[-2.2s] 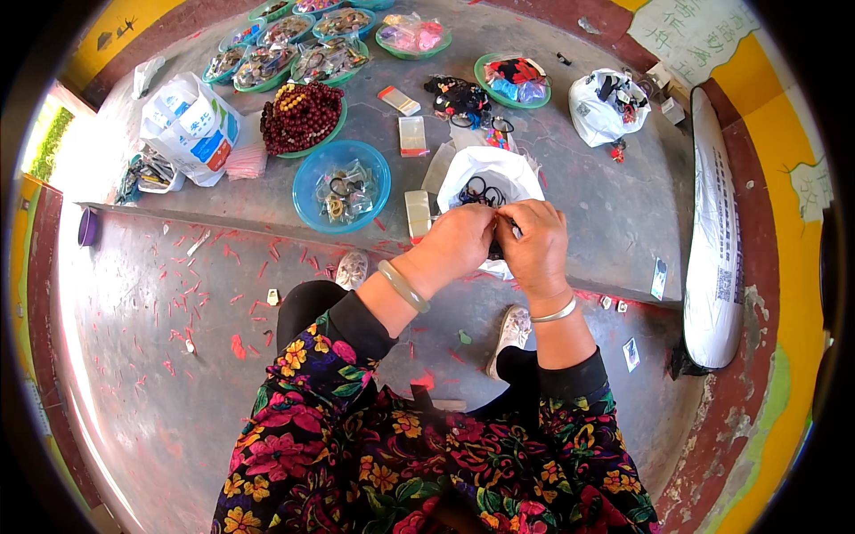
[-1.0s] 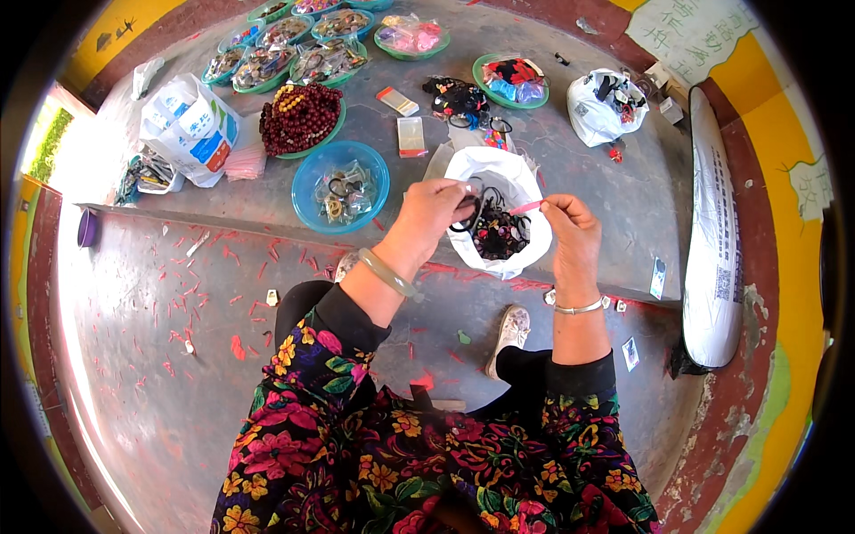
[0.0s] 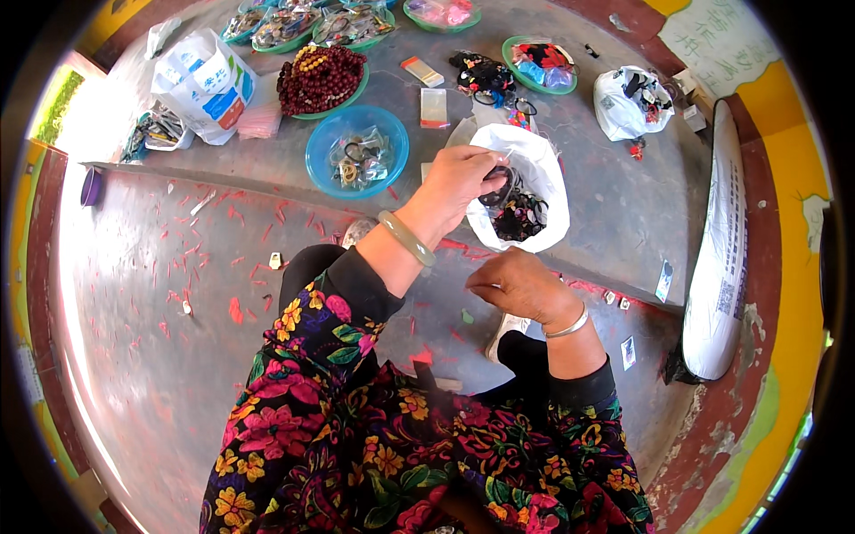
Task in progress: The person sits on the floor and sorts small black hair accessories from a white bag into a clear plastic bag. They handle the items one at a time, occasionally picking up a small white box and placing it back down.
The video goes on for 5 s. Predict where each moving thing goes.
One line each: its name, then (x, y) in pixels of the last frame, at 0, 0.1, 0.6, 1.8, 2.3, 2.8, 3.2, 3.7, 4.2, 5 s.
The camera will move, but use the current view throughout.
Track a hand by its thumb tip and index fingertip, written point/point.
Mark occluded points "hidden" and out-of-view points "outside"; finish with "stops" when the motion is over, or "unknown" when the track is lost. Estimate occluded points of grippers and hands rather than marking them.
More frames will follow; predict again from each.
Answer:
clear packet with black hair tie: (497, 186) (496, 186) (498, 189) (518, 216) (518, 220) (519, 223) (520, 224) (519, 221) stops
left hand: (496, 156)/(506, 161) (497, 157)/(507, 163) (500, 159)/(510, 165) (522, 186)/(530, 190) (523, 190)/(529, 194) (519, 190)/(530, 190) (521, 182)/(532, 188) (522, 189)/(526, 193) (523, 188)/(528, 193) (523, 181)/(530, 186)
right hand: (483, 291)/(478, 287) (483, 291)/(480, 287) (485, 301)/(468, 288) (542, 200)/(539, 193) (542, 202)/(537, 192) (543, 207)/(540, 194) (545, 208)/(541, 199) (545, 206)/(539, 196) (538, 198)/(537, 192) (547, 196)/(542, 195)

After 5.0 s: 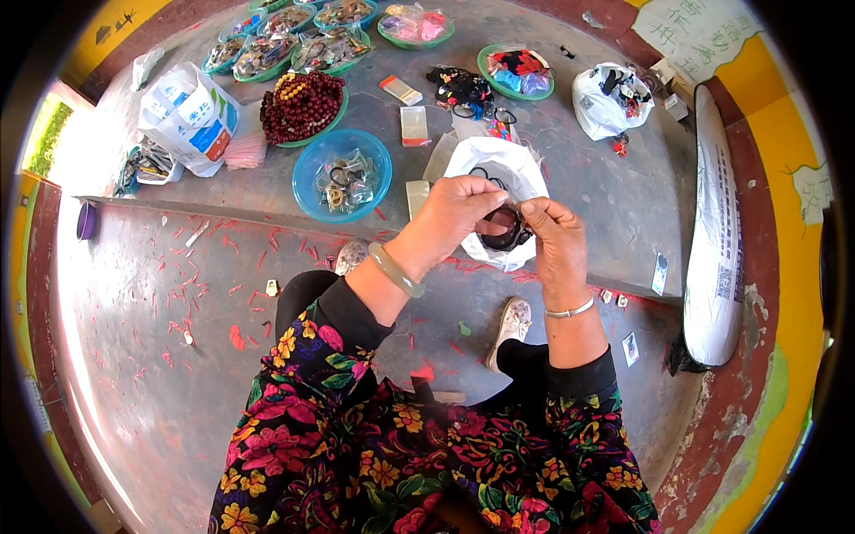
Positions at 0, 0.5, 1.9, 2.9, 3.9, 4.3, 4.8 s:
clear packet with black hair tie: (501, 227) (502, 229) (502, 224) (505, 225) (424, 180) (359, 188) (359, 188)
left hand: (500, 193)/(508, 198) (505, 198)/(511, 201) (498, 191)/(503, 197) (504, 201)/(507, 207) (420, 167)/(420, 168) (337, 154)/(332, 147) (411, 221)/(403, 227)
right hand: (526, 206)/(521, 206) (527, 206)/(523, 206) (526, 206)/(525, 210) (528, 205)/(525, 204) (549, 191)/(532, 188) (548, 193)/(530, 191) (560, 197)/(542, 195)

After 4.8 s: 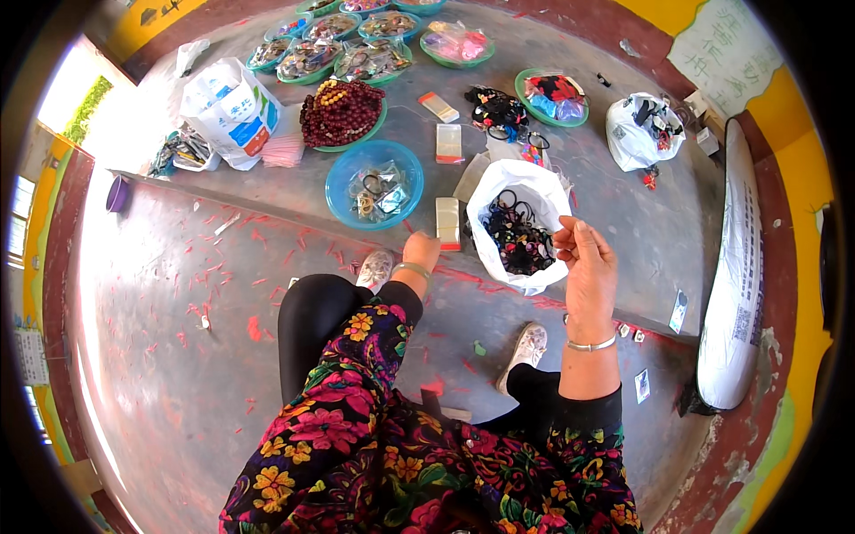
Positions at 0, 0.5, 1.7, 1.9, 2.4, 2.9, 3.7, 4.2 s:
stack of red-edged clear plastic bags: (448, 223) (457, 205) (620, 288) (601, 266) (546, 232) (529, 234) (532, 243) (535, 254)
left hand: (438, 237)/(430, 241) (450, 229)/(429, 221) (523, 268)/(533, 238) (527, 258)/(533, 238) (520, 242)/(525, 227) (518, 243)/(522, 229) (531, 264)/(531, 237) (530, 281)/(533, 248)
right hand: (582, 224)/(565, 221) (574, 228)/(558, 227) (551, 227)/(546, 225) (547, 229)/(544, 232) (540, 220)/(533, 221) (532, 224)/(536, 223) (551, 219)/(547, 220) (563, 217)/(558, 221)

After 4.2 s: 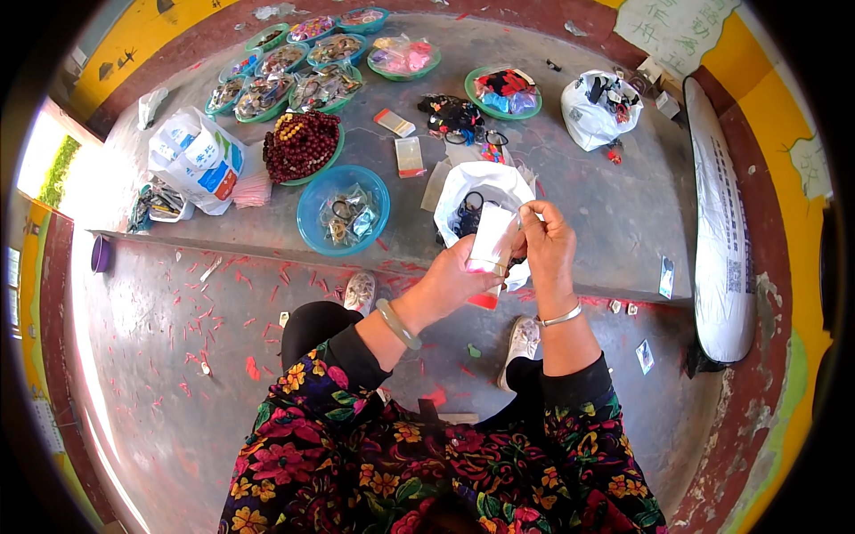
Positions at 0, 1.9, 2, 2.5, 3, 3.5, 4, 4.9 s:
stack of red-edged clear plastic bags: (492, 252) (415, 218) stops
left hand: (500, 278)/(499, 245) (484, 234)/(496, 221) (475, 227)/(481, 221) (482, 233)/(485, 233) (481, 235)/(484, 233) (481, 234)/(484, 223) (465, 217)/(477, 211) (470, 230)/(470, 227)
right hand: (523, 209)/(519, 214) (514, 219)/(506, 230) (518, 214)/(509, 228) (500, 243)/(495, 239) (498, 239)/(497, 238) (498, 234)/(502, 236) (509, 227)/(513, 223) (497, 235)/(498, 232)

